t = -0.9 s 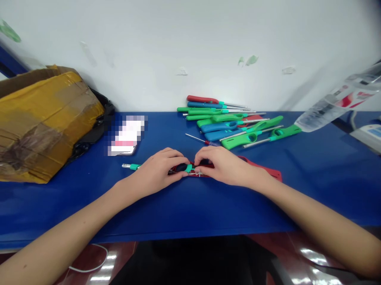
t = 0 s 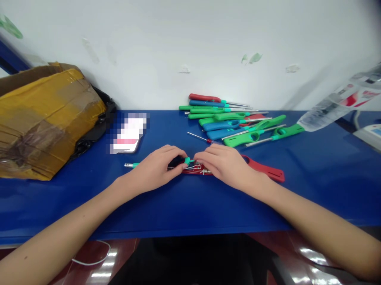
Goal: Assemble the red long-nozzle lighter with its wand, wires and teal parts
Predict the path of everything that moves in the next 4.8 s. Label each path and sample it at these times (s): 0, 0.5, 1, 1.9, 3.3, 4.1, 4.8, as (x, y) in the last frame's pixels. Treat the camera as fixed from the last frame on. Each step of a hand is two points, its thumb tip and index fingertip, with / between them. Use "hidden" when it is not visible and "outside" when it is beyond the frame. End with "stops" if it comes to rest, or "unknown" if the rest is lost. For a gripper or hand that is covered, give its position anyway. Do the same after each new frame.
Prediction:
small teal trigger piece: (188, 161) (184, 153) (183, 150) (185, 152) stops
left hand: (187, 165)/(189, 160) (184, 156)/(182, 153) (184, 155)/(182, 150) (184, 158)/(183, 150) (184, 159)/(185, 150) (190, 170)/(192, 171) (192, 176)/(194, 168)
right hand: (200, 160)/(195, 160) (199, 158)/(194, 160) (201, 161)/(195, 163) (203, 167)/(197, 167) (203, 166)/(196, 164) (202, 163)/(202, 166) (203, 166)/(200, 167)

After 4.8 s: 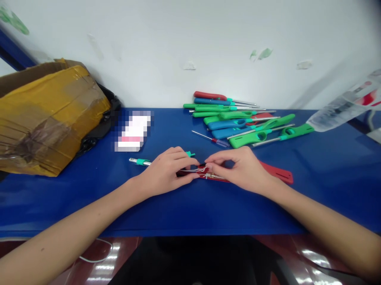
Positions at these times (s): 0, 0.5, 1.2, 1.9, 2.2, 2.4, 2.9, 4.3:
metal wand with teal collar and wires: (141, 162) (138, 161) (141, 156) (141, 156) (140, 156) (140, 156) (141, 160) (169, 166)
left hand: (197, 175)/(199, 167) (194, 169)/(200, 166) (193, 173)/(198, 160) (194, 173)/(197, 162) (189, 162)/(190, 151) (187, 163)/(188, 161) (189, 165)/(196, 161) (183, 173)/(188, 163)

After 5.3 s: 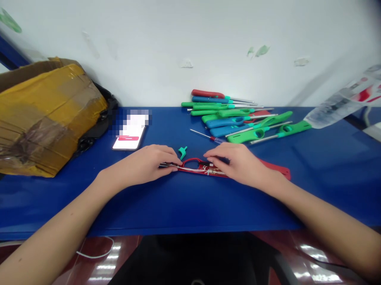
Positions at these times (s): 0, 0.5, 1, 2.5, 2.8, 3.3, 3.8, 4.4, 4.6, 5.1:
metal wand with teal collar and wires: (166, 165) (165, 165) (165, 163) (164, 163) (164, 164) (167, 168) (170, 169) (168, 167) (171, 166) (139, 168)
left hand: (176, 168)/(183, 168) (177, 167)/(182, 169) (176, 167)/(183, 168) (175, 165)/(182, 166) (175, 166)/(185, 168) (176, 169)/(185, 170) (181, 171)/(187, 172) (174, 170)/(184, 169) (174, 168)/(184, 169) (190, 169)/(197, 167)
right hand: (211, 158)/(204, 158) (212, 162)/(208, 165) (215, 168)/(207, 168) (214, 160)/(203, 162) (209, 166)/(203, 165) (212, 164)/(207, 167) (216, 165)/(211, 164) (217, 165)/(211, 163) (217, 164)/(212, 165) (216, 164)/(211, 167)

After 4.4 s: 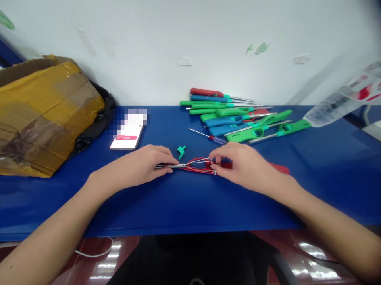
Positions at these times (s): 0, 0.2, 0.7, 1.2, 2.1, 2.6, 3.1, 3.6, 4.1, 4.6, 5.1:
metal wand with teal collar and wires: (167, 166) (169, 166) (137, 168) (143, 165) (145, 165) (144, 167) (146, 164) (140, 166) stops
left hand: (173, 169)/(183, 168) (173, 168)/(183, 168) (189, 169)/(196, 167) (191, 168)/(197, 167) (191, 170)/(199, 173) (192, 174)/(198, 176) (192, 174)/(198, 174) (190, 170)/(194, 169) (189, 170)/(195, 167) (189, 171)/(198, 167) (190, 171)/(198, 162)
right hand: (216, 164)/(210, 162) (216, 163)/(211, 165) (215, 163)/(210, 167) (221, 157)/(212, 161) (215, 163)/(209, 165) (217, 164)/(213, 170) (215, 163)/(212, 168) (223, 158)/(217, 163) (220, 160)/(217, 163) (216, 161)/(210, 162) (211, 159)/(208, 161)

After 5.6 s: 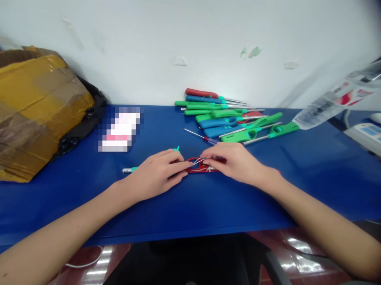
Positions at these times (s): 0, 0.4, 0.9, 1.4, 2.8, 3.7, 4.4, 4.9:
metal wand with teal collar and wires: (133, 169) (134, 168) (134, 170) (134, 170) (134, 177) (136, 174) (137, 171) (134, 178)
left hand: (185, 173)/(194, 166) (185, 174)/(194, 167) (186, 173)/(193, 167) (187, 172)/(193, 167) (189, 173)/(194, 166) (191, 172)/(195, 163) (190, 174)/(198, 171) (193, 177)/(200, 176)
right hand: (205, 160)/(201, 161) (209, 162)/(203, 163) (207, 159)/(200, 159) (215, 159)/(207, 162) (207, 159)/(210, 162) (209, 161)/(204, 156) (213, 170)/(210, 173) (217, 167)/(210, 170)

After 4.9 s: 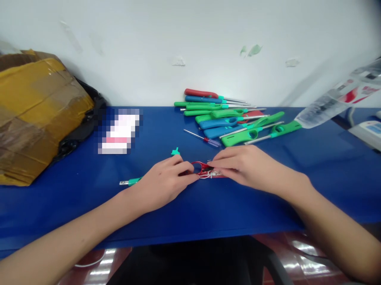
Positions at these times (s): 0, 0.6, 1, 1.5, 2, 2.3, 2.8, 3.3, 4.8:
left hand: (193, 179)/(200, 178) (192, 180)/(201, 177) (192, 180)/(201, 178) (192, 179)/(199, 177) (191, 179)/(198, 177) (191, 179)/(200, 176) (192, 179)/(201, 175) (192, 180)/(200, 177) (193, 179)/(203, 169)
right hand: (217, 169)/(211, 172) (217, 163)/(206, 165) (209, 172)/(206, 171) (207, 166)/(203, 166) (212, 163)/(209, 165) (212, 163)/(209, 166) (210, 163)/(210, 165) (207, 166)/(207, 169) (206, 165)/(207, 169)

